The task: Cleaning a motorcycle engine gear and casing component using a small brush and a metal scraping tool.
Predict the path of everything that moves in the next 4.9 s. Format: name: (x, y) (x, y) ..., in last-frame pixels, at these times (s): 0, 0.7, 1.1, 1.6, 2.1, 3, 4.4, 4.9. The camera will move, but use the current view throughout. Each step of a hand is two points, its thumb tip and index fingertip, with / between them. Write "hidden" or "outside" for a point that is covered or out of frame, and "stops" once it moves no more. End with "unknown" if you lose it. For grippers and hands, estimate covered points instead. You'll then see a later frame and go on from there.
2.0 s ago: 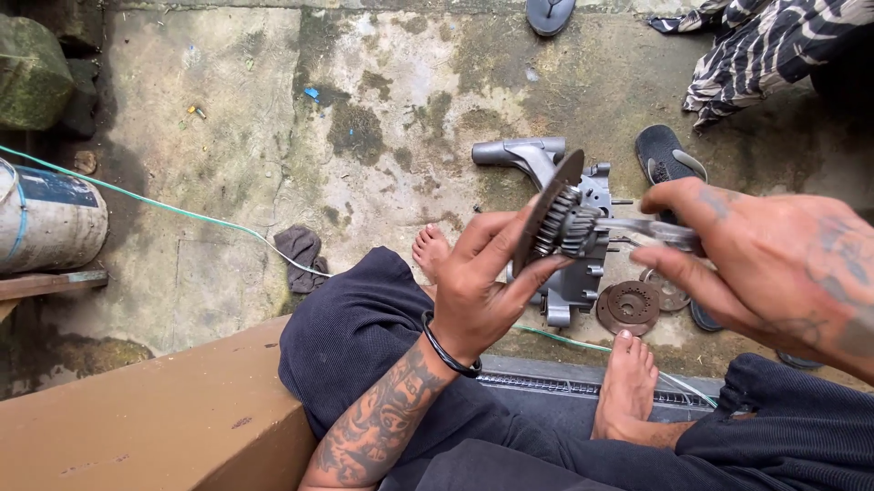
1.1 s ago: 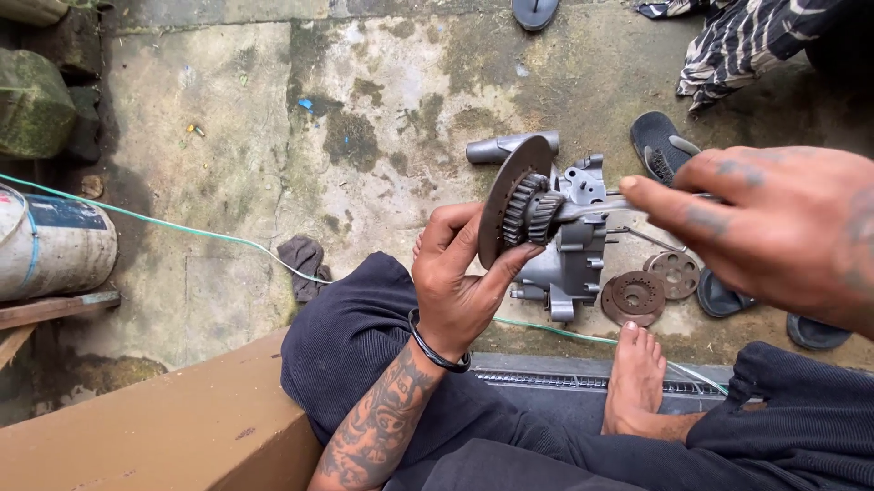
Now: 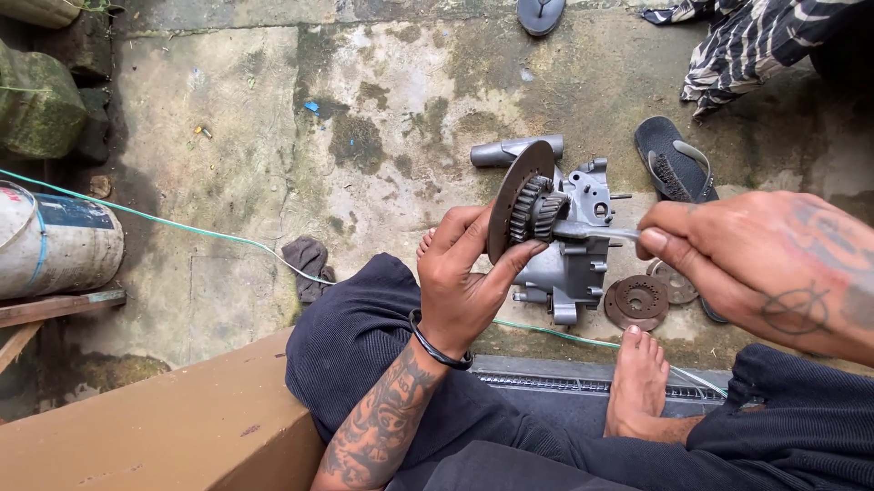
metal gear with round disc plate: (527, 205) (528, 215) (536, 228) (551, 244) (545, 254) (530, 251) (516, 181) (531, 204)
toothbrush with dark bristles and blue-tipped handle: (636, 236) (735, 153) (700, 132) (669, 142) (651, 158) (637, 167) (566, 236) (691, 125)
left hand: (537, 246)/(513, 202) (521, 248)/(510, 205) (500, 231)/(515, 214) (525, 246)/(530, 248) (510, 226)/(524, 238) (485, 219)/(499, 247) (473, 217)/(469, 182) (468, 211)/(488, 182)
right hand: (657, 230)/(661, 244) (753, 161)/(720, 182) (703, 150)/(683, 145) (662, 159)/(652, 145) (649, 171)/(642, 161) (639, 195)/(627, 173) (576, 248)/(561, 223) (704, 138)/(686, 124)

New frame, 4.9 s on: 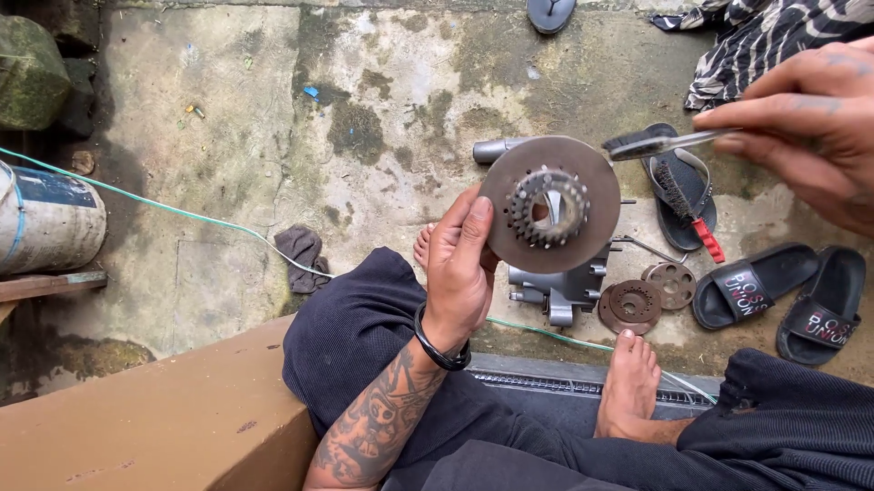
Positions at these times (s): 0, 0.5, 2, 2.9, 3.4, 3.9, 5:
metal gear with round disc plate: (549, 205) (576, 251) (517, 173) (530, 183) (534, 173) (533, 182) (560, 250)
toothbrush with dark bristles and blue-tipped handle: (710, 135) (638, 192) (619, 221) (626, 211) (655, 185) (653, 193) (621, 201)
left hand: (485, 209)/(506, 180) (528, 227)/(556, 205) (532, 249)/(498, 175) (532, 257)/(499, 181) (505, 242)/(495, 177) (493, 240)/(498, 183) (503, 224)/(538, 206)
right hand: (723, 148)/(705, 133) (646, 204)/(625, 186) (644, 244)/(614, 215) (648, 229)/(623, 211) (672, 202)/(644, 186) (684, 192)/(659, 181) (641, 211)/(616, 191)

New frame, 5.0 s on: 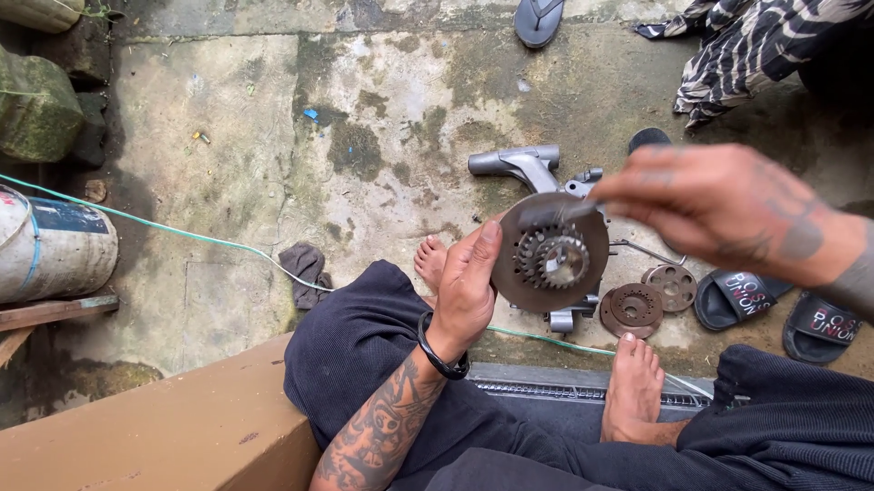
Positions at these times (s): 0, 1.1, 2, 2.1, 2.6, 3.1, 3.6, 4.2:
metal gear with round disc plate: (549, 254) (548, 280) (515, 218) (517, 204) (492, 188) (506, 194) (555, 277) (555, 301)
toothbrush with dark bristles and blue-tipped handle: (604, 203) (592, 230) (562, 253) (558, 242) (607, 188) (625, 183) (605, 205) (614, 200)
left hand: (492, 231)/(527, 212) (478, 221)/(547, 234) (451, 219)/(477, 182) (466, 230)/(471, 178) (466, 236)/(439, 172) (456, 228)/(472, 193) (487, 231)/(533, 246) (493, 233)/(546, 257)
right hand: (623, 213)/(598, 194) (614, 225)/(587, 212) (586, 264)/(558, 238) (574, 259)/(557, 228) (623, 210)/(611, 190) (647, 199)/(629, 176) (644, 224)/(600, 201) (636, 212)/(614, 192)

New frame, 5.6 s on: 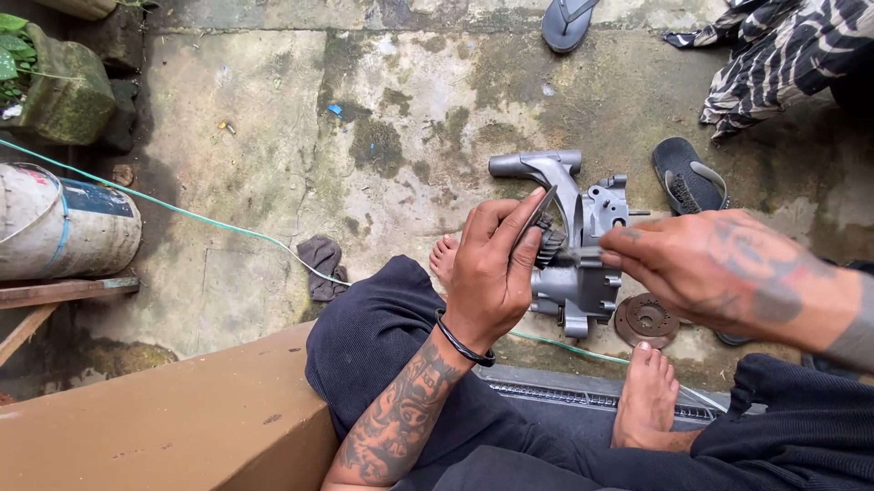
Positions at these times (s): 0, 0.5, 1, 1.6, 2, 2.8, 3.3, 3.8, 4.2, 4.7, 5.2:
metal gear with round disc plate: (538, 236) (545, 248) (518, 227) (507, 221) (507, 234) (550, 281) (559, 291) stops
toothbrush with dark bristles and blue-tipped handle: (604, 254) (604, 207) (633, 182) (597, 215) (615, 214) (586, 250) (609, 232) (602, 230) (606, 228) (584, 262) (599, 242)
left hand: (536, 233)/(541, 193) (521, 225)/(543, 208) (471, 203)/(498, 189) (457, 207)/(482, 191) (461, 214)/(496, 192) (499, 225)/(562, 228) (501, 216)/(572, 237) (497, 216)/(571, 240) (499, 216)/(573, 237) (504, 220)/(569, 239) (512, 222)/(565, 240)
right hand: (620, 264)/(613, 254) (625, 212)/(609, 197) (643, 187)/(637, 178) (605, 226)/(606, 221) (612, 226)/(620, 223) (593, 247)/(594, 236) (590, 256)/(598, 240) (591, 245)/(602, 227) (588, 252)/(597, 233) (574, 269)/(590, 250) (582, 258)/(594, 241)

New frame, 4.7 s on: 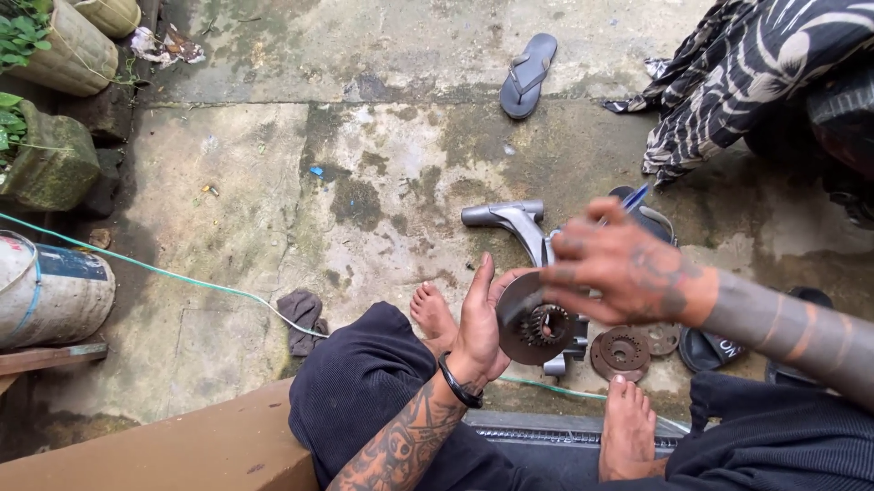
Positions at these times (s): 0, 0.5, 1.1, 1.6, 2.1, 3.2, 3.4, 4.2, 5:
metal gear with round disc plate: (537, 319) (536, 317) (540, 313) (533, 324) (542, 315) (548, 322) (553, 327) (545, 310) (507, 277)
toothbrush with dark bristles and blue-tipped handle: (553, 284) (565, 266) (568, 244) (546, 305) (571, 252) (582, 268) (581, 270) (586, 251) (600, 230)
left hand: (482, 253)/(542, 269) (490, 254)/(538, 269) (498, 256)/(539, 267) (500, 256)/(543, 269) (500, 256)/(543, 270) (531, 279)/(552, 275) (543, 283)/(561, 277) (525, 277)/(546, 265) (473, 265)/(490, 226)
right hand: (545, 291)/(558, 274) (551, 280)/(561, 266) (561, 262)/(571, 247) (540, 309)/(543, 294) (561, 264)/(574, 252) (569, 285)/(577, 271) (569, 292)/(574, 274) (571, 268)/(584, 254) (598, 232)/(605, 237)

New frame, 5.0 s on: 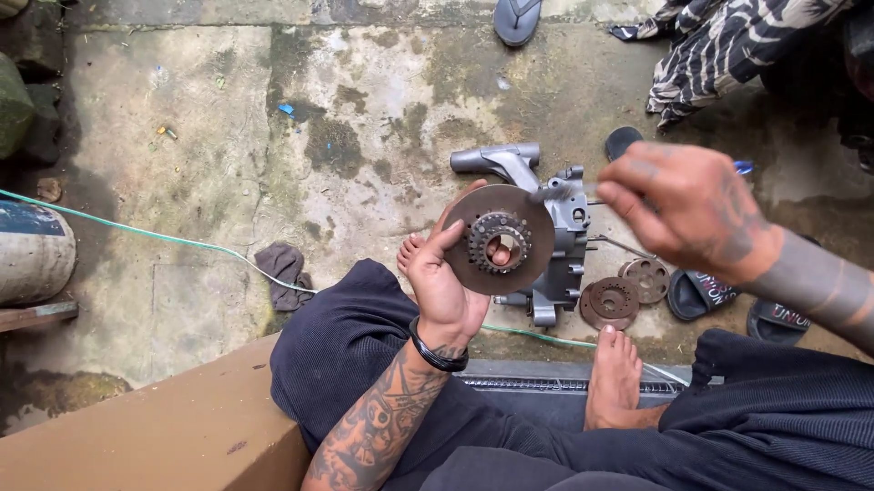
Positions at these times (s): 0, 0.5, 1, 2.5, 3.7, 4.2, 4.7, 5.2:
metal gear with round disc plate: (497, 240) (475, 225) (498, 230) (515, 254) (522, 260) (503, 259) (494, 226) (491, 230)
toothbrush with dark bristles and blue-tipped handle: (601, 185) (563, 254) (576, 231) (581, 247) (602, 243) (592, 256) (588, 243) (592, 209)
left hand: (459, 227)/(478, 182) (431, 219)/(449, 174) (474, 234)/(487, 184) (495, 242)/(513, 216) (512, 260)/(521, 229) (465, 259)/(471, 232) (448, 215)/(461, 188) (445, 218)/(458, 194)
right hand: (598, 188)/(606, 193) (567, 257)/(579, 251) (580, 234)/(584, 219) (595, 253)/(587, 249) (612, 254)/(608, 240) (596, 263)/(594, 252) (598, 249)/(575, 231) (603, 219)/(589, 208)

